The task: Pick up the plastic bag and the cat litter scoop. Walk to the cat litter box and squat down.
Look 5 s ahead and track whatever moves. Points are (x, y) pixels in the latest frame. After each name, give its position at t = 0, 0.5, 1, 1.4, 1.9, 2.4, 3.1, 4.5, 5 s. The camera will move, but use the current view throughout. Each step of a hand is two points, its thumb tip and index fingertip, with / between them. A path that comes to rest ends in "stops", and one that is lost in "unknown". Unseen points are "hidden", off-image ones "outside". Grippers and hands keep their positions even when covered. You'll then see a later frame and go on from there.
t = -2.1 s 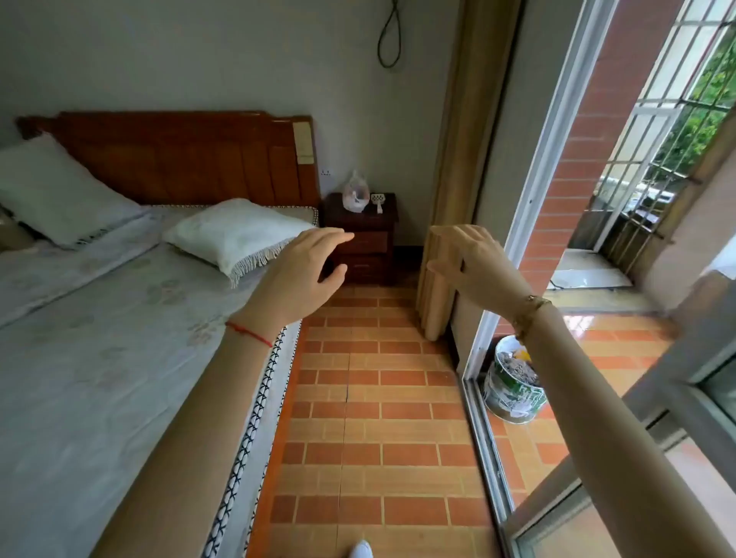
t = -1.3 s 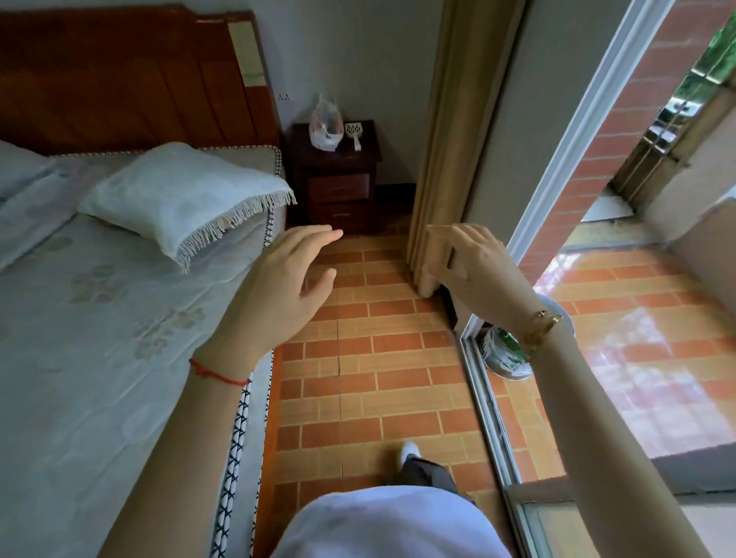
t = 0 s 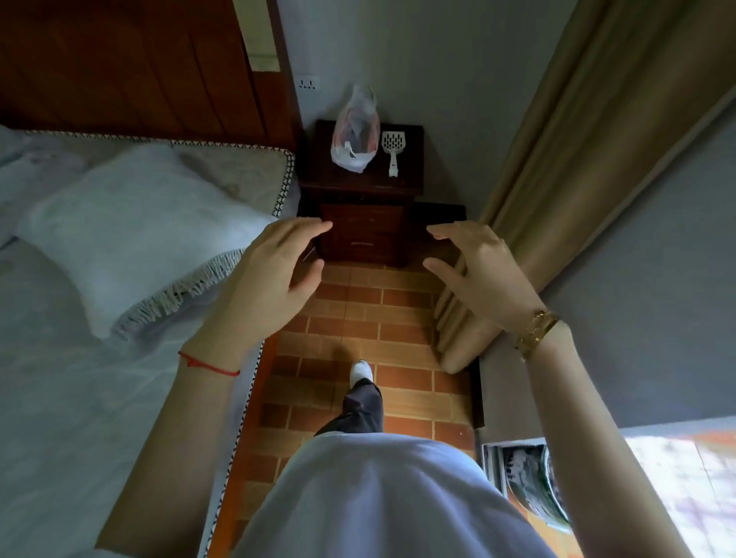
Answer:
white plastic bag with red print: (355, 133) (355, 133) (355, 133) (355, 133) (355, 133) (355, 133) (358, 131) (320, 121) (324, 144)
white slotted litter scoop: (393, 148) (393, 148) (393, 148) (393, 148) (393, 148) (393, 148) (394, 146) (345, 95) (318, 118)
left hand: (318, 260)/(328, 222) (320, 125)/(328, 102) (332, 88)/(337, 69) (351, 60)/(354, 44) (350, 81)/(349, 78) (351, 127)/(327, 136) (348, 154)/(341, 162) (310, 112)/(315, 116) (316, 146)/(326, 151)
right hand: (429, 259)/(432, 228) (396, 115)/(401, 101) (390, 81)/(392, 70) (395, 53)/(395, 45) (392, 70)/(392, 66) (391, 111)/(395, 112) (387, 158)/(399, 159) (360, 103)/(364, 104) (342, 120)/(345, 120)

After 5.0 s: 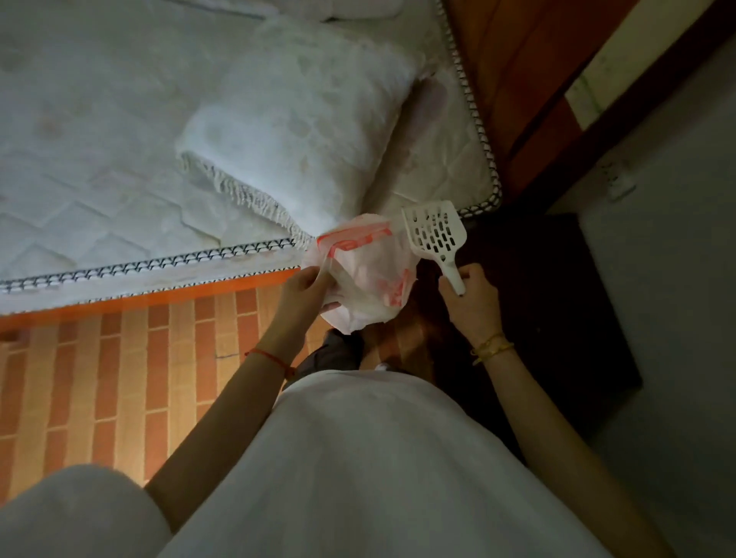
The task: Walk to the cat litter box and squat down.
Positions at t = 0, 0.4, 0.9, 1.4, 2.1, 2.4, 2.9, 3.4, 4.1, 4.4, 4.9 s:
white plastic bag with red print: (366, 270) (245, 321) (17, 410) outside outside outside outside outside outside outside outside
white slotted litter scoop: (437, 238) (304, 253) (58, 315) outside outside outside outside outside outside outside outside
left hand: (331, 267)/(340, 281) (210, 335)/(226, 341) outside/(17, 430) outside outside outside outside outside outside outside outside
right hand: (442, 277)/(452, 280) (324, 289)/(336, 283) (94, 343)/(115, 329) outside outside outside outside outside outside outside outside

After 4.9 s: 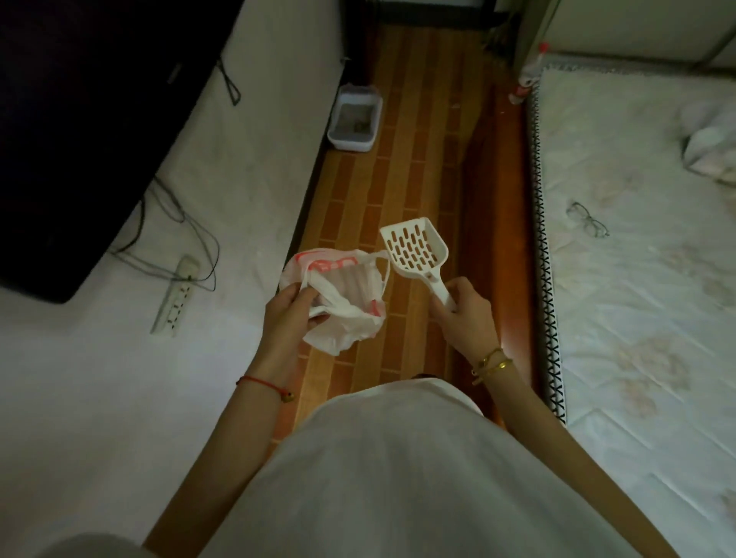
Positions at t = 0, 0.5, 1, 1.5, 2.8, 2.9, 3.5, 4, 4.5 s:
white plastic bag with red print: (338, 296) (380, 191) (416, 96) (414, 50) outside outside outside outside outside
white slotted litter scoop: (417, 254) (456, 150) (476, 43) outside outside outside outside outside outside
left hand: (317, 285)/(319, 278) (375, 151)/(373, 150) (410, 53)/(410, 55) (409, 3)/(406, 10) outside outside outside outside outside
right hand: (426, 293)/(441, 290) (462, 176)/(471, 182) (484, 63)/(491, 71) (475, 9)/(480, 15) outside outside outside outside outside

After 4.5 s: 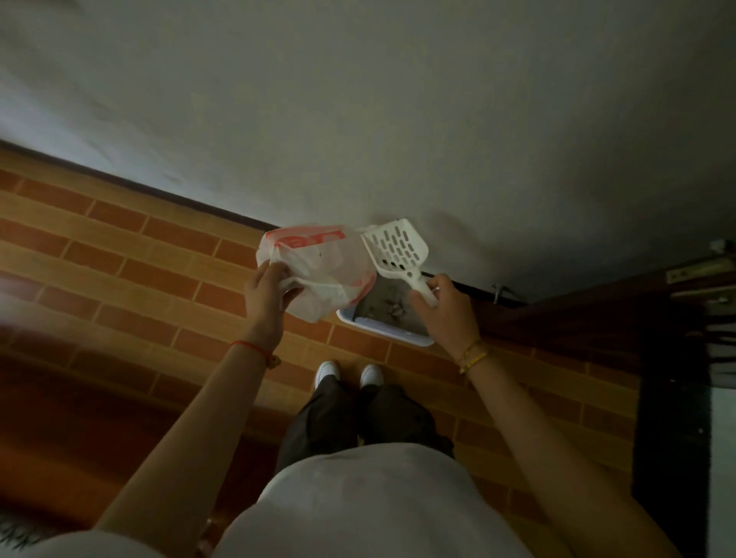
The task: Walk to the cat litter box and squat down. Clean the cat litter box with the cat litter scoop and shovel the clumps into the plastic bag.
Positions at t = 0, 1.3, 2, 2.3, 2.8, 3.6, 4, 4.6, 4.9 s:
white plastic bag with red print: (319, 267) (317, 282) (312, 291) (318, 290) stops
white slotted litter scoop: (399, 255) (340, 273) (330, 287) (338, 288) (382, 297) (412, 310) (408, 317) (383, 312) (374, 311)
bunch of grey litter clumps: hidden hidden hidden hidden (387, 311) (387, 311) (387, 311) (368, 308) (362, 309)
left hand: (289, 274)/(295, 270) (294, 299)/(296, 296) (289, 316)/(294, 314) (292, 312)/(282, 304) (321, 304)/(325, 297) (338, 304)/(342, 297) (346, 306)/(349, 299) (332, 299)/(335, 294) (329, 301)/(332, 297)
right hand: (412, 293)/(424, 294) (350, 286)/(355, 284) (341, 299)/(346, 296) (350, 301)/(353, 297) (392, 308)/(396, 305) (421, 312)/(425, 311) (417, 318)/(419, 317) (392, 317)/(392, 314) (383, 317)/(382, 311)

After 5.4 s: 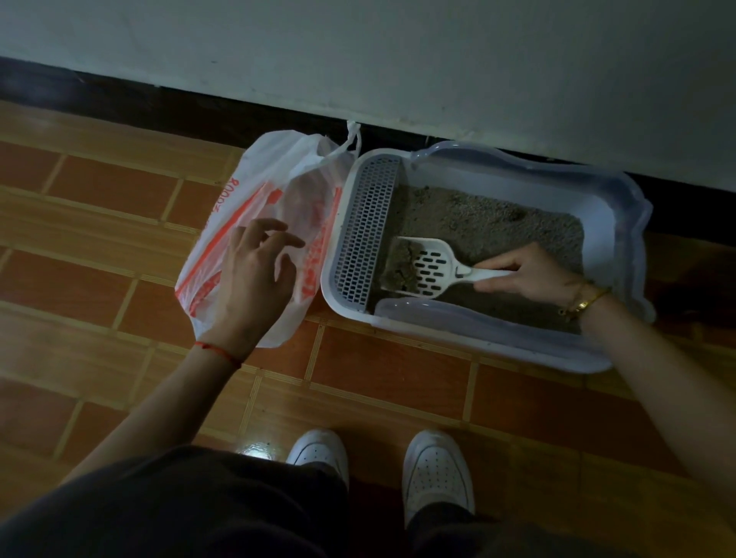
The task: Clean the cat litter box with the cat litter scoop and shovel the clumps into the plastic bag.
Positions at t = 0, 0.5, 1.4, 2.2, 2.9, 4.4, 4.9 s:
white plastic bag with red print: (267, 231) (267, 231) (267, 231) (266, 234) (283, 234) stops
white slotted litter scoop: (431, 269) (466, 241) (343, 228) (282, 220) (410, 202) (435, 249) (442, 227)
bunch of grey litter clumps: (401, 267) (440, 229) (332, 225) (289, 270) stops
single grey litter clump: hidden hidden hidden hidden (400, 255) (405, 249) (414, 228)
left hand: (283, 258)/(294, 246) (286, 264)/(297, 251) (226, 273)/(236, 247) (187, 244)/(176, 235) (236, 238)/(228, 236) (247, 255)/(267, 241) (243, 255)/(267, 240)
right hand: (479, 289)/(473, 271) (514, 275)/(512, 253) (392, 249)/(391, 229) (328, 227)/(326, 215) (452, 232)/(460, 210) (473, 277)/(474, 259) (484, 264)/(482, 244)

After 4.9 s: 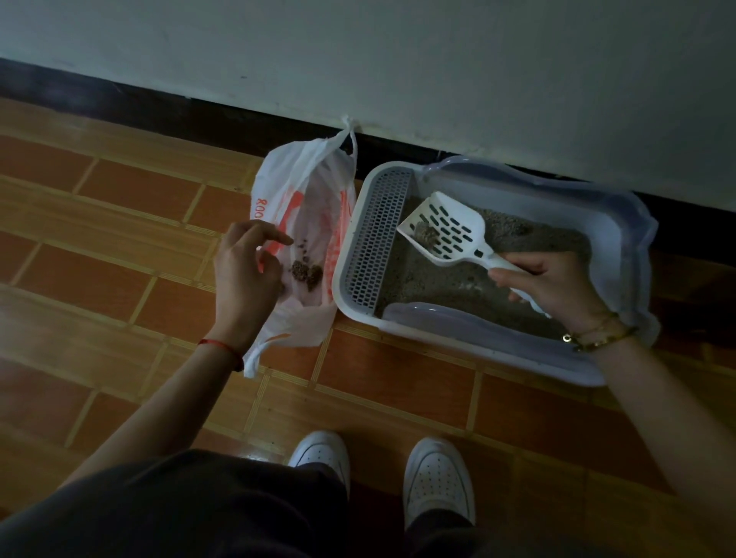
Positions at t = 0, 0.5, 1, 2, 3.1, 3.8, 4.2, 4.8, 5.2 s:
white slotted litter scoop: (452, 236) (378, 217) (314, 236) (476, 236) (494, 304) (412, 285) (449, 277) (535, 265) (529, 251)
single grey litter clump: (425, 235) (358, 227) (306, 244) (300, 270) hidden hidden hidden hidden hidden
left hand: (261, 254)/(285, 241) (242, 255)/(263, 240) (231, 252)/(240, 225) (275, 250)/(285, 226) (316, 251)/(320, 230) stops
right hand: (492, 273)/(490, 253) (427, 252)/(426, 228) (348, 244)/(348, 229) (515, 261)/(518, 244) (532, 314)/(523, 303) (439, 300)/(438, 289) (488, 298)/(486, 289) (559, 284)/(562, 297) (546, 267)/(550, 286)

